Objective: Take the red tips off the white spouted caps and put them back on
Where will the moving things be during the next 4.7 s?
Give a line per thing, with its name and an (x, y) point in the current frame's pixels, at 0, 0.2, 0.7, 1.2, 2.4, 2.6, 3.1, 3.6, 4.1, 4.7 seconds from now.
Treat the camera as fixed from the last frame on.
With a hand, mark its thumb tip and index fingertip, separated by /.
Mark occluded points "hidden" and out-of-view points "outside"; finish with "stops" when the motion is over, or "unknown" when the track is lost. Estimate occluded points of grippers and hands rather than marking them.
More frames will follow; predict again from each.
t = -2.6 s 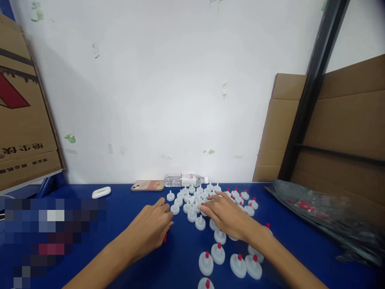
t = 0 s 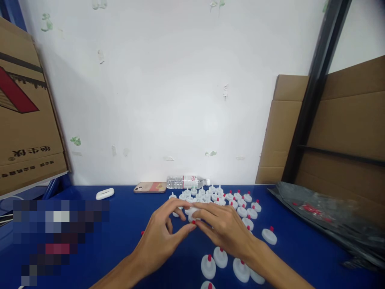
white spouted cap: (192, 214) (193, 219) (190, 229) (194, 221) stops
white spouted cap: hidden hidden hidden hidden hidden hidden hidden (201, 228) (196, 227) (190, 233)
small red tip: hidden hidden hidden hidden hidden hidden hidden (181, 211) (191, 219) hidden
left hand: (193, 223)/(192, 209) (195, 229)/(192, 205) (196, 243)/(197, 223) (190, 215)/(193, 214) (170, 223)/(170, 225) (171, 223)/(170, 226) (172, 224)/(171, 226) (183, 212)/(187, 213) (190, 220)/(194, 224) (194, 230)/(200, 237)
right hand: (199, 220)/(193, 220) (199, 225)/(193, 225) (195, 235)/(190, 230) (198, 224)/(197, 222) (194, 225)/(189, 221) (194, 228)/(192, 227) (195, 231)/(189, 222) (192, 236)/(193, 229) (192, 235)/(195, 232) (190, 237)/(191, 242)

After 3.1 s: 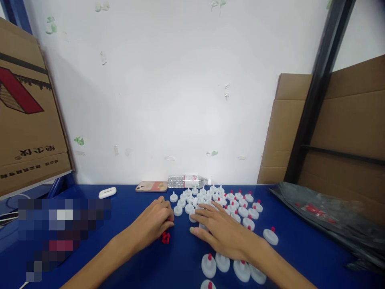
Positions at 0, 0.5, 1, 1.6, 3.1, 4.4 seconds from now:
white spouted cap: hidden (201, 228) (197, 227) (190, 232) (203, 230) (203, 230)
small red tip: hidden (182, 210) (191, 219) hidden hidden hidden
left hand: (172, 223)/(172, 225) (183, 212)/(188, 212) (191, 219)/(195, 224) (194, 229)/(200, 237) (167, 218)/(170, 221) (184, 216)/(190, 214)
right hand: (195, 231)/(189, 222) (192, 235)/(194, 229) (192, 234)/(195, 231) (190, 236)/(191, 241) (200, 219)/(195, 208) (195, 225)/(196, 225)

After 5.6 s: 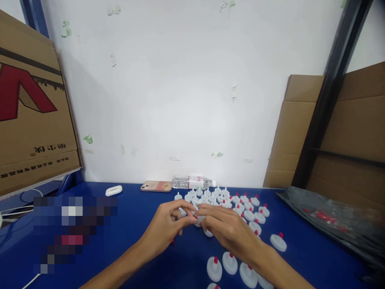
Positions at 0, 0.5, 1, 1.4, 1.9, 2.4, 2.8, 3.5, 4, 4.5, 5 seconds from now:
white spouted cap: (198, 218) (196, 224) (193, 227) (191, 229) (200, 241) stops
white spouted cap: hidden hidden hidden hidden hidden hidden hidden hidden (209, 209) (199, 220) (198, 220)
small red tip: hidden hidden hidden hidden hidden hidden hidden hidden (190, 204) (195, 212) (196, 212)
left hand: (198, 217)/(195, 212) (208, 238)/(211, 230) (205, 242)/(200, 248) (198, 243)/(204, 241) (175, 207)/(173, 212) (173, 210)/(170, 215) (170, 212)/(169, 220) (176, 220)/(176, 224) (188, 204)/(191, 206) (196, 211)/(198, 212) (195, 212)/(195, 214)
right hand: (211, 220)/(203, 232) (205, 229)/(206, 245) (199, 240)/(190, 235) (201, 236)/(189, 241) (195, 237)/(195, 238) (219, 195)/(215, 199) (222, 195)/(221, 204) (221, 195)/(220, 204) (205, 213)/(205, 209) (199, 231)/(198, 223) (199, 228)/(199, 225)

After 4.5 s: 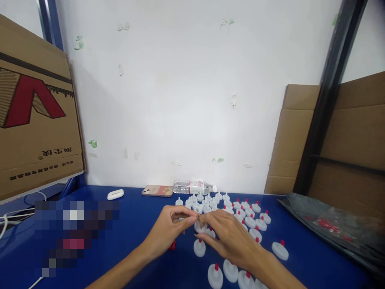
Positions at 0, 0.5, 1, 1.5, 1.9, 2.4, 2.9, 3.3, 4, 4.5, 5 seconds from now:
white spouted cap: (200, 226) (199, 225) (201, 225) (205, 214) (208, 207) hidden hidden hidden hidden hidden hidden
small red tip: (197, 218) (198, 217) (202, 209) (206, 202) (210, 196) hidden hidden hidden hidden hidden hidden
left hand: (198, 216)/(199, 217) (197, 217)/(197, 219) (199, 225)/(205, 216) (200, 237)/(206, 246) (189, 212)/(190, 219) (174, 208)/(173, 215) (174, 208)/(173, 215) (173, 207)/(172, 213) (173, 208)/(172, 214) (172, 217)/(173, 221) (170, 219)/(171, 223)
right hand: (200, 236)/(200, 228) (201, 234)/(201, 230) (209, 229)/(198, 233) (204, 242)/(191, 239) (214, 210)/(206, 202) (221, 203)/(217, 204) (223, 200)/(227, 213) (224, 200)/(227, 210) (224, 200)/(227, 214) (219, 203)/(215, 211) (218, 205)/(213, 207)

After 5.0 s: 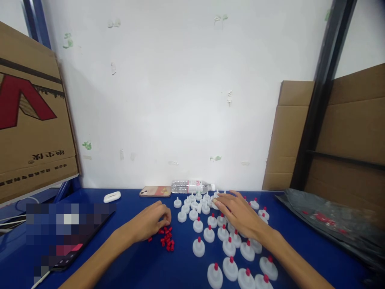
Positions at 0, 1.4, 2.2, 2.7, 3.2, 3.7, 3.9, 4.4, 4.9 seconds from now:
white spouted cap: (215, 204) (197, 225) (206, 207) hidden hidden hidden hidden hidden hidden
white spouted cap: hidden hidden hidden hidden hidden hidden (217, 200) (196, 224) (208, 213)
small red tip: hidden hidden hidden hidden hidden (181, 207) (181, 205) (193, 216) hidden
left hand: (168, 220)/(170, 224) (194, 224)/(198, 204) (187, 215)/(189, 219) (174, 221)/(171, 223) (175, 225)/(173, 227) (182, 207)/(182, 212) (183, 205)/(183, 212) (192, 214)/(194, 219) (195, 221)/(204, 222)
right hand: (217, 204)/(211, 206) (200, 233)/(190, 232) (211, 210)/(202, 207) (214, 205)/(219, 222) (228, 192)/(228, 201) (226, 194)/(222, 194) (215, 200)/(211, 198) (200, 229)/(195, 231) (200, 230)/(188, 229)

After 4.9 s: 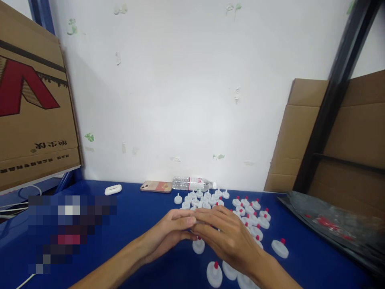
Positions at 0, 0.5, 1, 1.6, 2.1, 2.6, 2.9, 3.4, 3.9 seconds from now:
white spouted cap: (209, 211) (219, 202) (227, 195) hidden hidden hidden hidden hidden hidden
white spouted cap: hidden hidden hidden hidden hidden (226, 190) (218, 194) (205, 206) (202, 213)
left hand: (197, 218)/(206, 220) (197, 219)/(203, 225) (185, 207)/(189, 208) (172, 202)/(175, 205) (153, 232)/(157, 223) (152, 246)/(154, 234) (155, 236)/(155, 234) (152, 233)/(152, 228) (162, 212)/(158, 215)
right hand: (202, 228)/(190, 226) (192, 241)/(185, 230) (228, 191)/(227, 200) (229, 188)/(229, 200) (223, 186)/(228, 198) (227, 186)/(224, 191) (221, 190)/(217, 194) (209, 206)/(204, 206) (201, 215)/(196, 217)

